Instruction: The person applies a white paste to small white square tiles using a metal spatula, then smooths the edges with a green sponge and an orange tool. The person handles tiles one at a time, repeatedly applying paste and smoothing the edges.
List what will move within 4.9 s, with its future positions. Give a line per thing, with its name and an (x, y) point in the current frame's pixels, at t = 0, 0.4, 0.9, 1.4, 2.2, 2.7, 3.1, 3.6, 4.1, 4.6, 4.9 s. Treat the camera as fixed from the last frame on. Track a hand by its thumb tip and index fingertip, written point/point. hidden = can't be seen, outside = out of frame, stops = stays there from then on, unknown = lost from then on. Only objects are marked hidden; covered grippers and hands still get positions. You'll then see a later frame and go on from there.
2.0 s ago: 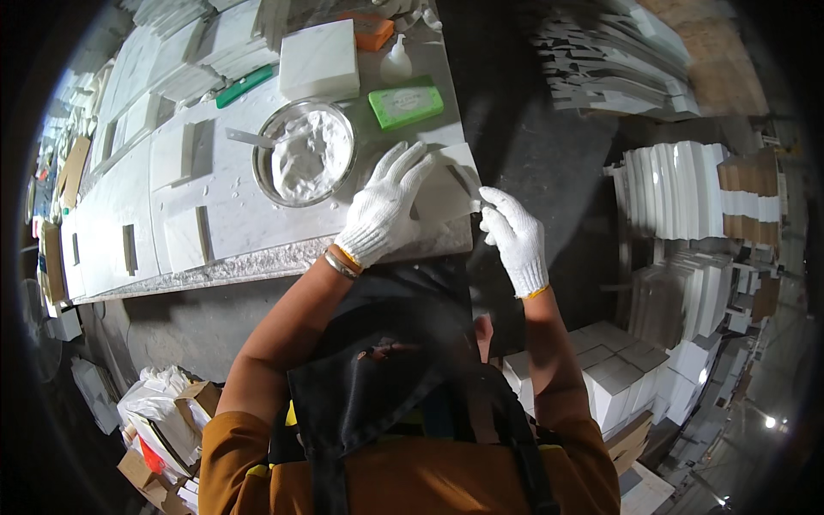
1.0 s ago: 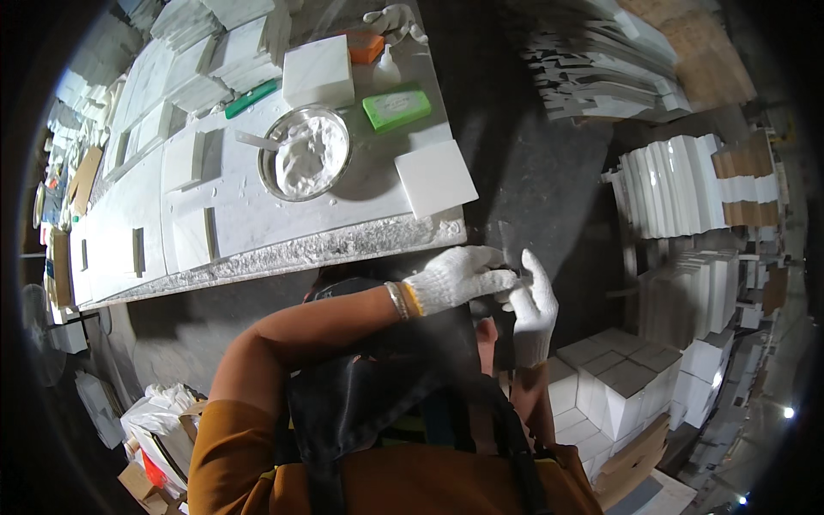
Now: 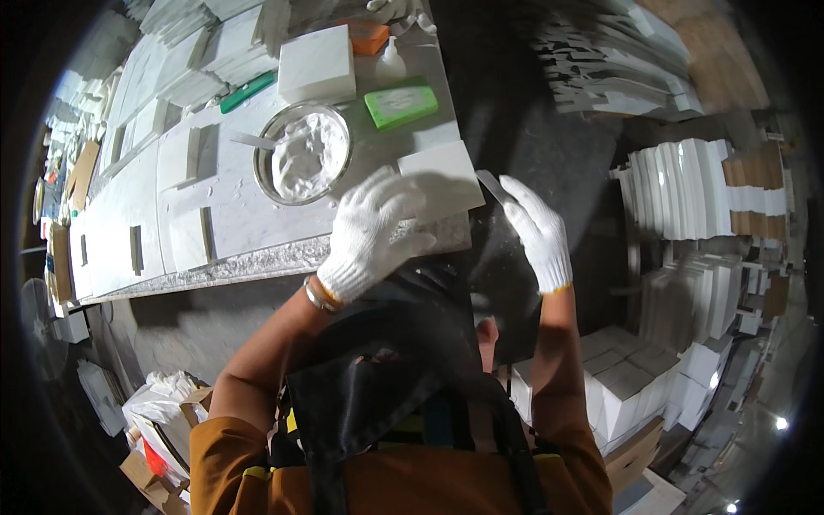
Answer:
flat metal spatula: (494, 188) (469, 187) (476, 192) (477, 181) (443, 222) (447, 256) (490, 265) (550, 244) (508, 208) (349, 149) (327, 161)
left hand: (425, 240)/(416, 195) (418, 224)/(413, 163) (420, 225)/(414, 162) (415, 224)/(413, 162) (416, 221)/(413, 161) (466, 283)/(460, 275) (419, 227)/(408, 215) (477, 335)/(499, 310) (439, 211)/(437, 153) (430, 206)/(429, 184) (436, 215)/(434, 193)
right hand: (512, 203)/(509, 179) (490, 198)/(479, 180) (497, 210)/(487, 190) (497, 198)/(489, 176) (461, 238)/(454, 215) (461, 283)/(471, 239) (496, 283)/(506, 246) (554, 260)/(563, 237) (521, 227)/(522, 223) (381, 161)/(379, 139) (347, 159)/(356, 153)

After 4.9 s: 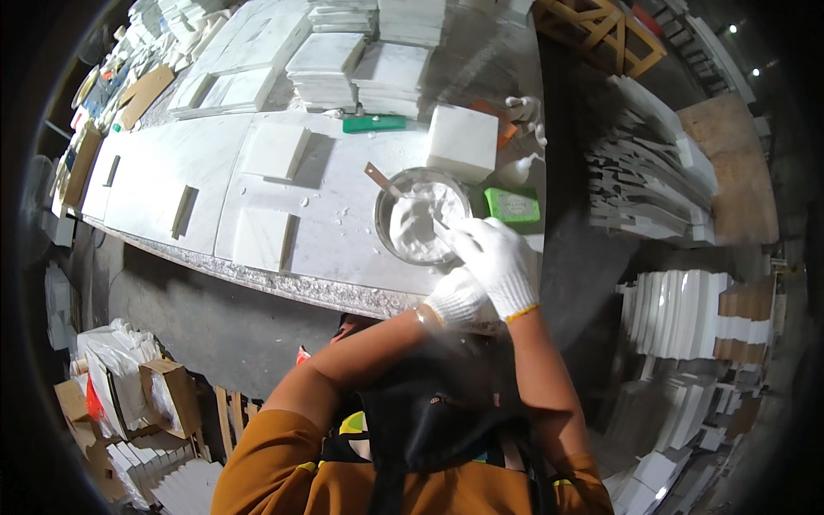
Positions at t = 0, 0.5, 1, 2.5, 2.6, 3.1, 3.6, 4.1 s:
white square tile: (512, 280) (508, 282) (511, 282) (531, 285) stops
orange sanding block: (500, 126) (500, 126) (498, 120) (557, 294) (558, 292) (557, 300) (555, 318) (557, 311)
left hand: (496, 300)/(498, 281) (513, 307)/(520, 261) (501, 318)/(516, 266) (515, 310)/(534, 269) (515, 310)/(535, 270) unknown
right hand: (458, 236)/(463, 232) (543, 134)/(543, 118) (517, 132)/(505, 108) (555, 301)/(562, 285) (556, 296)/(562, 281) (557, 304)/(562, 286) (552, 317)/(564, 294) (561, 313)/(570, 285)

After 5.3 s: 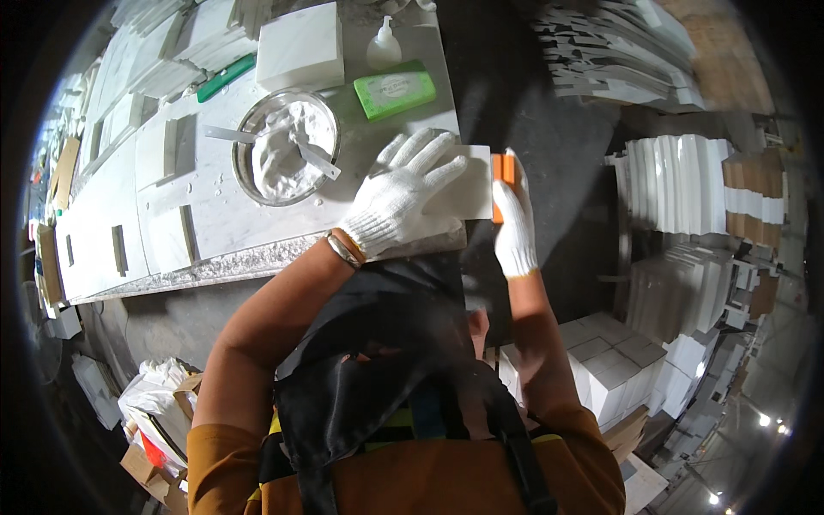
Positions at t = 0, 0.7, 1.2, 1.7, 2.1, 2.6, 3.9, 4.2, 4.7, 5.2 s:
orange sanding block: (502, 185) (504, 220) (504, 231) (503, 232) (503, 197) (501, 178) (521, 192) (505, 191) (509, 181) (503, 172)
left hand: (448, 218)/(459, 163) (440, 222)/(455, 165) (444, 221)/(457, 166) (445, 221)/(458, 165) (445, 218)/(457, 164) (444, 215)/(456, 161) (441, 227)/(442, 156) (456, 235)/(451, 154) stops
right hand: (501, 186)/(509, 159) (496, 215)/(508, 182) (495, 226)/(505, 195) (492, 227)/(513, 193) (494, 197)/(515, 163) (500, 179)/(507, 150) (535, 190)/(525, 170) (506, 185)/(516, 161) (505, 176)/(518, 154) (505, 171)/(510, 153)

